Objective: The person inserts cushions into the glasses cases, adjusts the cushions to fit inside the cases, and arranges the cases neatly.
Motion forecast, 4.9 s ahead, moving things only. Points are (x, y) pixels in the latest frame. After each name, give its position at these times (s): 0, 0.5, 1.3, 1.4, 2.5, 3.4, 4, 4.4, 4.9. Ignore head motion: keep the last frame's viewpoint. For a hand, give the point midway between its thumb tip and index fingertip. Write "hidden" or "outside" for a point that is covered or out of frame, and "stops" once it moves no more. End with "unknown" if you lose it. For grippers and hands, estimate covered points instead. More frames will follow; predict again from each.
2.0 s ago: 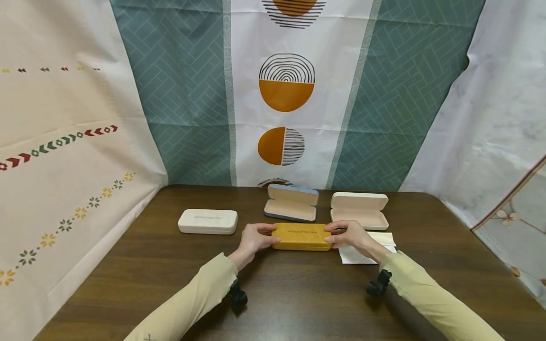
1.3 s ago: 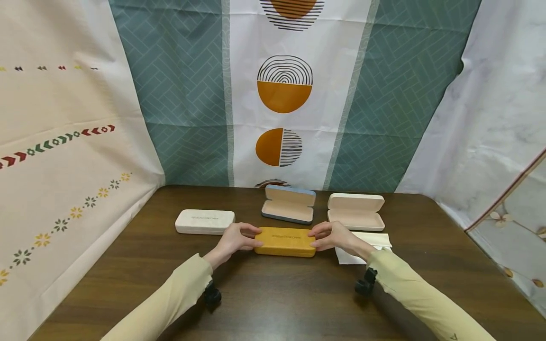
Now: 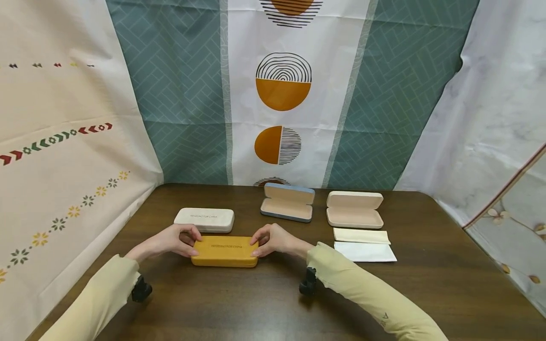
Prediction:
mustard yellow glasses case: (224, 251) (196, 251) (192, 250) stops
left hand: (195, 248) (167, 246) (159, 232) (162, 229) (288, 215) (334, 243) (334, 247) (333, 250) (332, 241)
right hand: (249, 251) (221, 253) (228, 241) (233, 237) (320, 215) (372, 238) (381, 251) (381, 256) (380, 247)

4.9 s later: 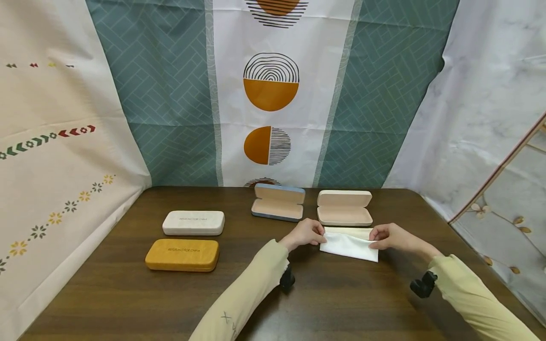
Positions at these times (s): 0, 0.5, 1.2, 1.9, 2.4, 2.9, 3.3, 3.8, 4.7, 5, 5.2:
white folded cloth cushion: (349, 246) (336, 227) (301, 215) (280, 206) (278, 206) stops
left hand: (323, 240) (308, 220) (280, 207) (260, 200) (258, 203) (257, 204) (255, 205) (255, 205) (256, 190) stops
right hand: (369, 245) (357, 227) (320, 218) (297, 210) (294, 211) (294, 211) (293, 212) (295, 211) (297, 190) stops

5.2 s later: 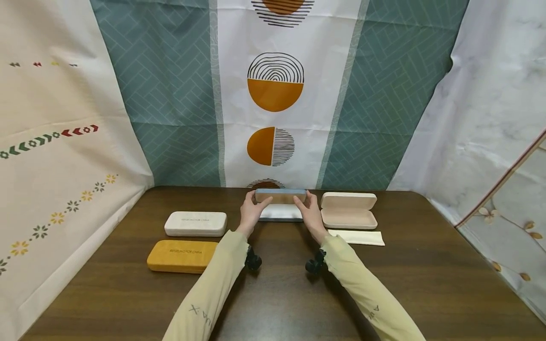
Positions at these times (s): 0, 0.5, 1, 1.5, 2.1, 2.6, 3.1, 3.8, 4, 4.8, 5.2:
blue glasses case: (281, 205) (281, 207) (280, 208) (279, 209) (280, 211) (280, 212) (280, 215) (278, 224) stops
left hand: (260, 194) (259, 196) (258, 197) (258, 199) (258, 202) (259, 208) (258, 213) (255, 224) (254, 225) (258, 216) (300, 220)
right hand: (298, 193) (300, 197) (300, 193) (298, 197) (298, 204) (296, 211) (296, 214) (295, 223) (295, 224) (324, 216) (357, 223)

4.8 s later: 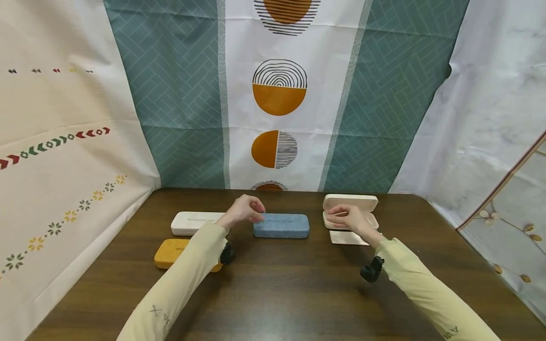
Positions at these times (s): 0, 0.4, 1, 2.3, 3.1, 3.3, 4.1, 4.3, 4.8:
pale yellow folded cloth cushion: (351, 238) (351, 238) (361, 237) (360, 237) (355, 219) stops
left hand: (261, 216) (303, 220) (332, 236) (334, 236) (330, 219) (330, 218) (327, 218) (328, 217) (331, 212)
right hand: (326, 217) (359, 224) (378, 235) (378, 238) (376, 217) (374, 214) (370, 219) (370, 219) (372, 214)

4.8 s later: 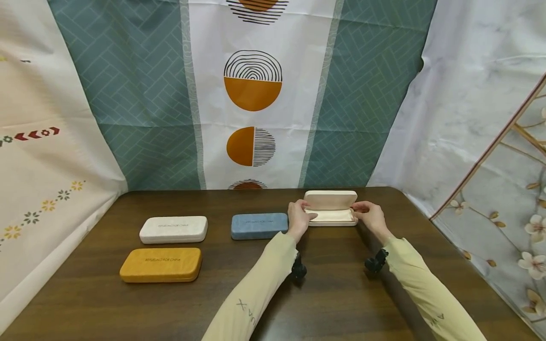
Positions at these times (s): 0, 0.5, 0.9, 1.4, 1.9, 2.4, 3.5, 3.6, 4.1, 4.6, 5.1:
cream white glasses case: (331, 208) (330, 209) (330, 208) (331, 209) (332, 214) (332, 216) (331, 220) stops
left hand: (311, 210) (309, 199) (311, 197) (312, 199) (310, 202) (310, 202) (312, 208) (312, 209) stops
right hand: (352, 209) (358, 191) (353, 191) (352, 194) (350, 200) (352, 204) (351, 210) (351, 211) (351, 212) stops

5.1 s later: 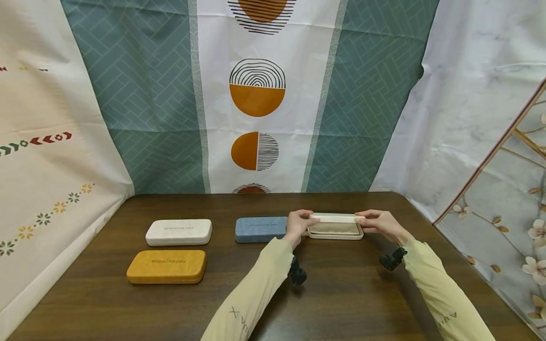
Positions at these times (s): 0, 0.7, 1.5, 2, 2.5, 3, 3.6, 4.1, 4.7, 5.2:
cream white glasses case: (335, 226) (336, 226) (336, 225) (337, 226) (344, 230) (345, 236) (336, 247) (320, 255) (288, 260) (269, 262)
left hand: (315, 217) (315, 217) (314, 221) (315, 223) (323, 231) (323, 239) (312, 248) (291, 256) (260, 260) (238, 263)
right hand: (356, 219) (356, 221) (356, 226) (356, 227) (363, 231) (365, 236) (358, 244) (341, 252) (311, 256) (292, 258)

